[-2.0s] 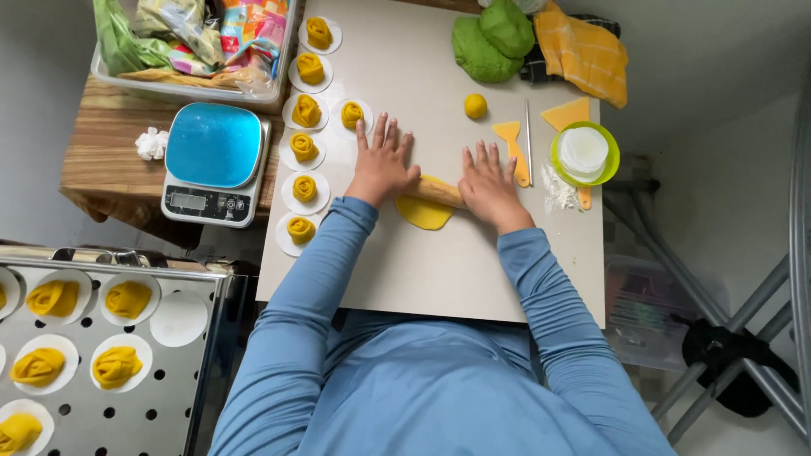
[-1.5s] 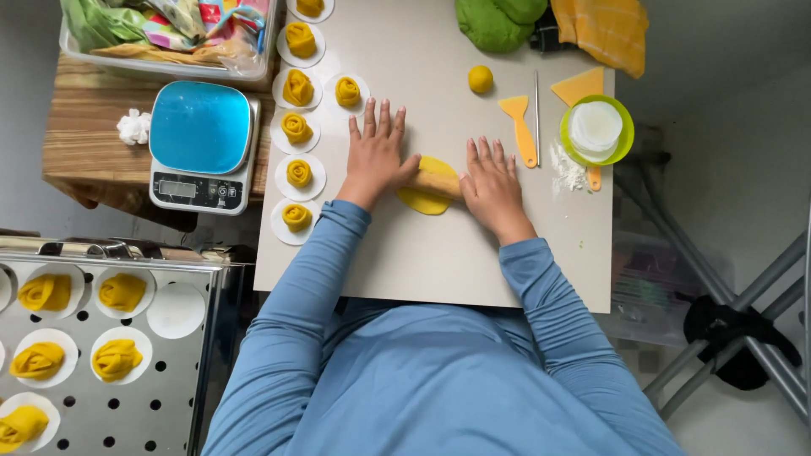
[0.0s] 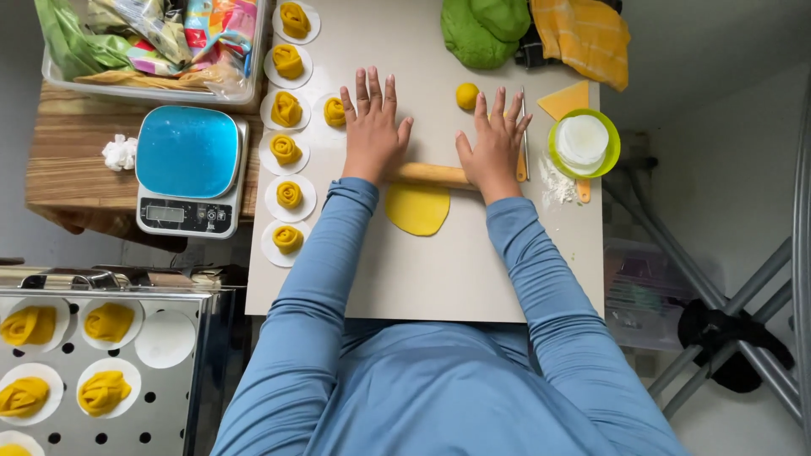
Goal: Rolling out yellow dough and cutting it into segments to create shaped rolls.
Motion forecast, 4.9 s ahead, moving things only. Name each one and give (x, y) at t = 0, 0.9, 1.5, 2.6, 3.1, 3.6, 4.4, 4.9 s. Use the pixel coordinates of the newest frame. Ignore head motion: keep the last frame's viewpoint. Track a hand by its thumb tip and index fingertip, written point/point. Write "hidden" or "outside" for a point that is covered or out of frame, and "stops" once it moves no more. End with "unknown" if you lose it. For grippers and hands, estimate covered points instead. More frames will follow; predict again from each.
wooden rolling pin: (431, 175) (423, 199) (422, 206) (425, 177) (423, 184) (421, 189) (421, 201) (490, 145)
left hand: (411, 120)/(391, 76) (404, 159)/(374, 122) (401, 179)/(374, 141) (405, 124)/(369, 83) (408, 138)/(374, 99) (409, 152)/(374, 111) (390, 177)/(364, 138) (402, 191)/(395, 151)
right hand: (459, 134)/(480, 96) (445, 182)/(460, 147) (442, 197)/(455, 164) (446, 143)/(467, 104) (440, 155)/(459, 120) (439, 166)/(455, 132) (432, 226)/(446, 195) (496, 195)/(496, 184)

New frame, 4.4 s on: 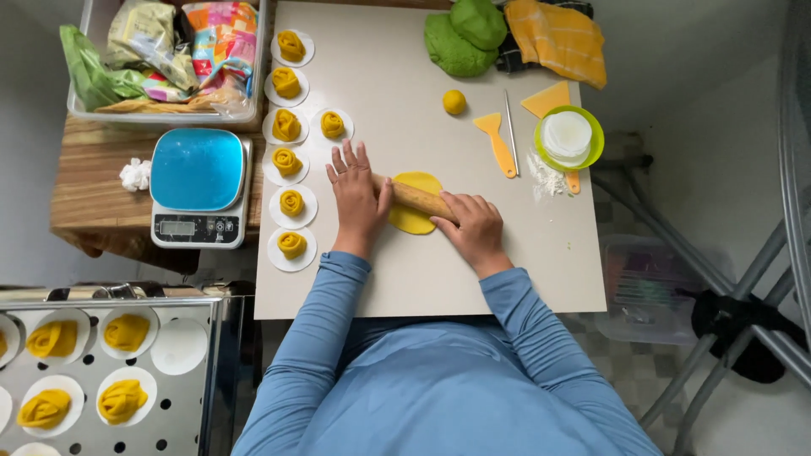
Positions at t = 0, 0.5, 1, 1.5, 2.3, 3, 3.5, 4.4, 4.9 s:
wooden rolling pin: (419, 200) (480, 142) (483, 143) (480, 143) (473, 141) (473, 140) (473, 141) (424, 172) (407, 194)
flat yellow dough disc: (413, 204) (413, 204) (419, 205) (433, 219) (415, 208) stops
left hand: (389, 180)/(362, 144) (401, 194)/(392, 155) (419, 182)/(420, 179) (432, 206)/(432, 201) (414, 231)/(384, 192) (435, 225)/(411, 177) (448, 220)/(422, 178) (423, 223)/(384, 188) (388, 199)/(355, 167)
right hand: (432, 224)/(442, 194) (489, 189)/(489, 180) (492, 188)/(490, 181) (492, 188)/(489, 180) (488, 187)/(485, 180) (485, 187)/(485, 179) (486, 186)/(484, 179) (446, 204)/(458, 185) (431, 219)/(441, 195)

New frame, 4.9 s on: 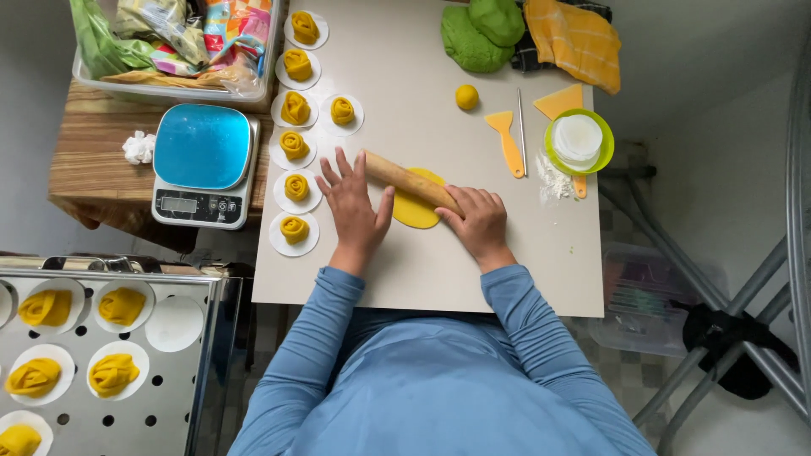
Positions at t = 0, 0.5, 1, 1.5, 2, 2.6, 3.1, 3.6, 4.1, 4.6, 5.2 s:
wooden rolling pin: (413, 184) (421, 188) (410, 212) (416, 197) (420, 171) (417, 197) (415, 213) (418, 175) (417, 171) (417, 189) (417, 167)
left hand: (393, 188)/(363, 153) (400, 159)/(388, 141) (383, 212)/(369, 189) (395, 185)/(372, 159) (402, 138)/(376, 109) (392, 186)/(375, 164) (393, 219)/(373, 187) (406, 146)/(374, 114) (406, 139)/(371, 104) (400, 178)/(373, 141) (409, 131)/(376, 96)
right hand: (435, 211)/(447, 187) (434, 207)/(452, 178) (429, 245)/(449, 209) (430, 209)/(452, 173) (441, 148)/(458, 113) (435, 202)/(454, 169) (432, 234)/(455, 196) (434, 151)/(452, 120) (435, 147)/(454, 111) (433, 181)/(449, 147) (435, 139)/(459, 103)

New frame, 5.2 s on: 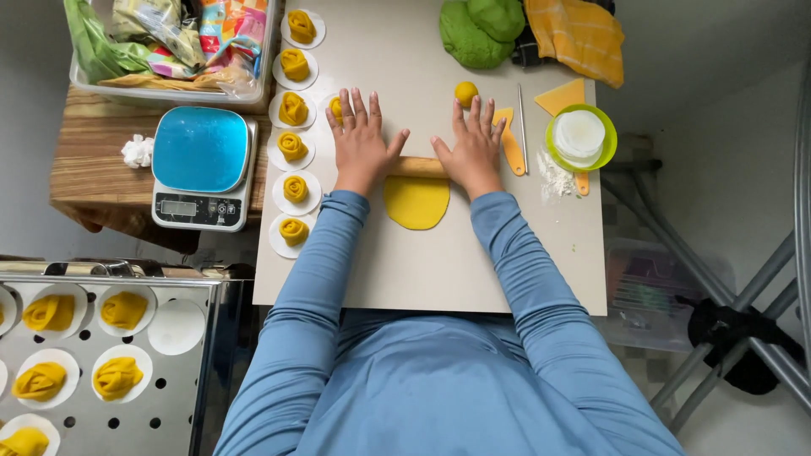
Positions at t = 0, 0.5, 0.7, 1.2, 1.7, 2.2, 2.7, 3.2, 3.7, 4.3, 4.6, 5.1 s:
wooden rolling pin: (416, 167) (416, 191) (415, 201) (437, 138) (428, 113) (435, 121) stops
flat yellow dough disc: (417, 198) (417, 198) (417, 198) (417, 198) (417, 198) (417, 198) (413, 202) (420, 208) (424, 197) (426, 198) (428, 198) (452, 204)
left hand: (407, 131)/(373, 95) (404, 184)/(383, 154) (402, 205)/(383, 171) (415, 221)/(383, 168) (415, 223)/(391, 170) (414, 223)/(393, 170) (408, 217)/(386, 168) (401, 213)/(399, 207) (399, 206)/(387, 182) (401, 194)/(400, 176) (411, 194)/(394, 166) (457, 202)/(464, 174)
right hand: (434, 139)/(457, 102) (432, 187)/(447, 156) (441, 218)/(447, 184) (464, 176)/(477, 153) (455, 146)/(463, 124) (418, 181)/(421, 163) (416, 177)/(421, 178) (442, 186)/(442, 189) (459, 199)/(457, 189) (453, 203)/(449, 200) (458, 199)/(456, 193) (459, 200)/(473, 171)

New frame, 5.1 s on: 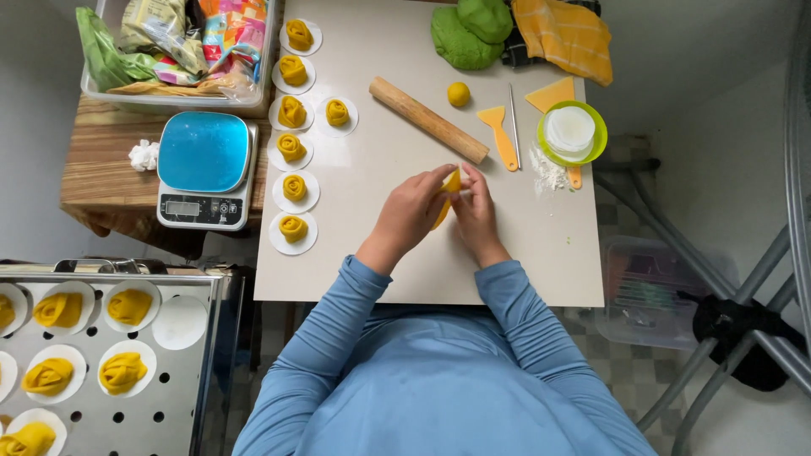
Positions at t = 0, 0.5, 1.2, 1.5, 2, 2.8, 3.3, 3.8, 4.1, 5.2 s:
flat yellow dough disc: (446, 196) (416, 195) (417, 191) (415, 193) (430, 196) (417, 195) stops
left hand: (450, 193)/(456, 165) (392, 188)/(382, 162) (397, 182)/(393, 161) (398, 181)/(386, 161) (429, 189)/(431, 174) (401, 189)/(389, 172) (394, 188)/(390, 173) (389, 194)/(391, 172) (396, 197)/(395, 172) (412, 203)/(402, 170)
right hand: (453, 193)/(467, 165) (442, 193)/(446, 174) (447, 187)/(444, 181) (443, 187)/(448, 171) (437, 187)/(442, 158) (439, 183)/(449, 159) (440, 181)/(444, 160) (437, 182)/(434, 169) (433, 184)/(432, 171) (431, 186)/(429, 174)

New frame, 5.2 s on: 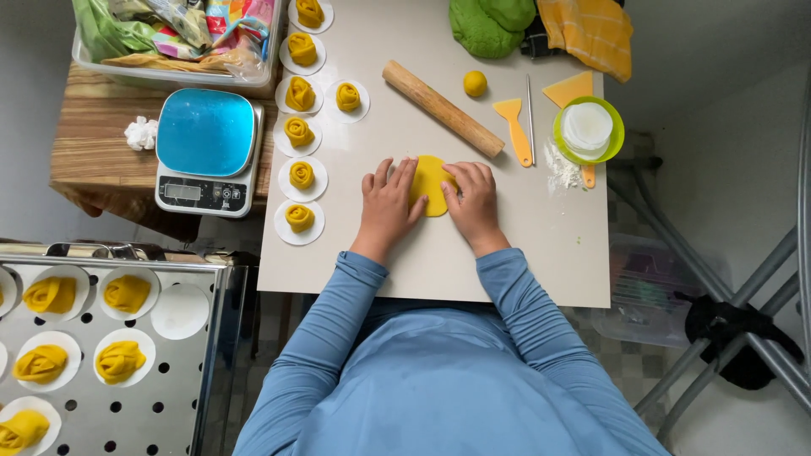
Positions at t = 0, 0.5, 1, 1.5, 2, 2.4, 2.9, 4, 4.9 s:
small orange plastic scraper: (514, 129) (514, 129) (514, 129) (518, 128) (516, 130) (511, 132) (505, 139) (578, 191) (587, 175)
left hand: (424, 196)/(416, 161) (426, 195)/(416, 159) (412, 186)/(414, 159) (403, 176)/(403, 155) stops
right hand: (445, 180)/(443, 167) (432, 199)/(432, 170) (457, 208)/(453, 200) (517, 164)/(528, 147) (516, 157)/(529, 149) (512, 157)/(530, 156) (516, 161)/(528, 162) (582, 190)/(583, 193) (595, 169)/(596, 171)

